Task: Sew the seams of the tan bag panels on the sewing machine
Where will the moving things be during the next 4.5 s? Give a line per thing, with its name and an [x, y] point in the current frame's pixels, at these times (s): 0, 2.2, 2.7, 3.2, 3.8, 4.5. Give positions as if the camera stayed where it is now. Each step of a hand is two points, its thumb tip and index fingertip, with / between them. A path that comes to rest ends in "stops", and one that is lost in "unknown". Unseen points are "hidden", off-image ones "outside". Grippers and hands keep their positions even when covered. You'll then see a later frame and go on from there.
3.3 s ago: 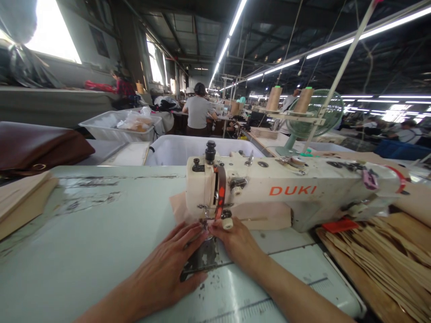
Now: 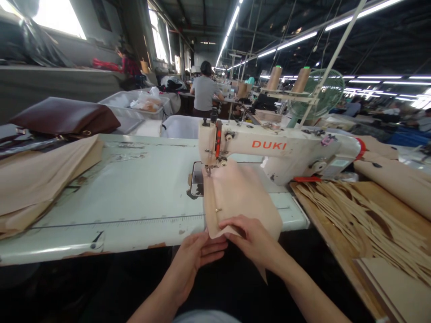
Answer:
tan fabric panel with zipper: [241, 205] [236, 191] [236, 190] [235, 187] [234, 186] [234, 194]
left hand: [213, 229]/[221, 235] [209, 206]/[214, 179] [206, 199]/[214, 180] [204, 192]/[213, 180] [211, 213]/[218, 187] [208, 222]/[215, 195]

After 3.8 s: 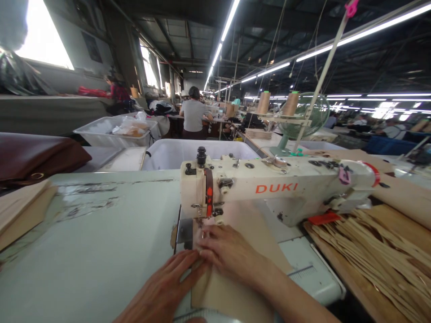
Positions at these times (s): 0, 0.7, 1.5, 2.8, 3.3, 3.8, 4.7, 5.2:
tan fabric panel with zipper: [239, 251] [238, 258] [234, 234] [234, 224] [235, 225] [230, 257] [251, 260] [249, 261]
left hand: [207, 317]/[216, 263] outside/[211, 271] [198, 293]/[208, 246] [202, 266]/[209, 232] [201, 266]/[208, 230] [193, 269]/[202, 237] [195, 268]/[201, 232] [197, 267]/[202, 232]
right hand: [206, 252]/[199, 246] [210, 216]/[209, 214] [210, 240]/[203, 228] [212, 235]/[205, 232] [213, 235]/[206, 229] [218, 219]/[220, 220] [208, 243]/[203, 224] [209, 240]/[204, 224]

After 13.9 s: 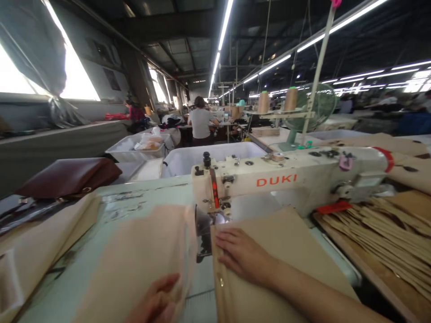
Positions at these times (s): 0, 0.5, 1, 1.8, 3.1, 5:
tan fabric panel with zipper: [276, 269] [286, 270] [282, 261] [281, 266] [273, 242] [280, 257]
tan fabric panel with slit: hidden [182, 277] [188, 274] [178, 278] [184, 247] [178, 273]
right hand: [219, 259]/[212, 242] [223, 260]/[211, 249] [227, 265]/[217, 259] [225, 259]/[212, 248] [223, 237]/[215, 225] [228, 271]/[220, 265]

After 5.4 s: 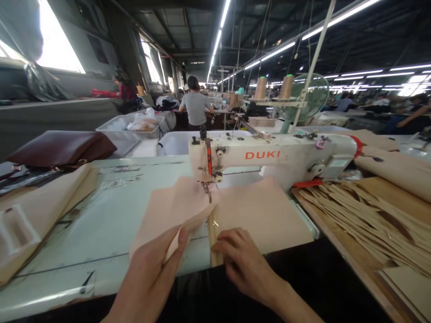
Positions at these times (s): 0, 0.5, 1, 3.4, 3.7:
tan fabric panel with zipper: [259, 217] [257, 216] [257, 217] [249, 193] [251, 193]
tan fabric panel with slit: [172, 220] [167, 228] [169, 231] [178, 203] [178, 201]
left hand: [192, 239]/[197, 224] [191, 248]/[201, 231] [192, 265]/[203, 239] unknown
right hand: [231, 262]/[213, 254] [221, 259]/[215, 256] [218, 263]/[212, 258] [212, 207]/[204, 200] [211, 195]/[211, 193]

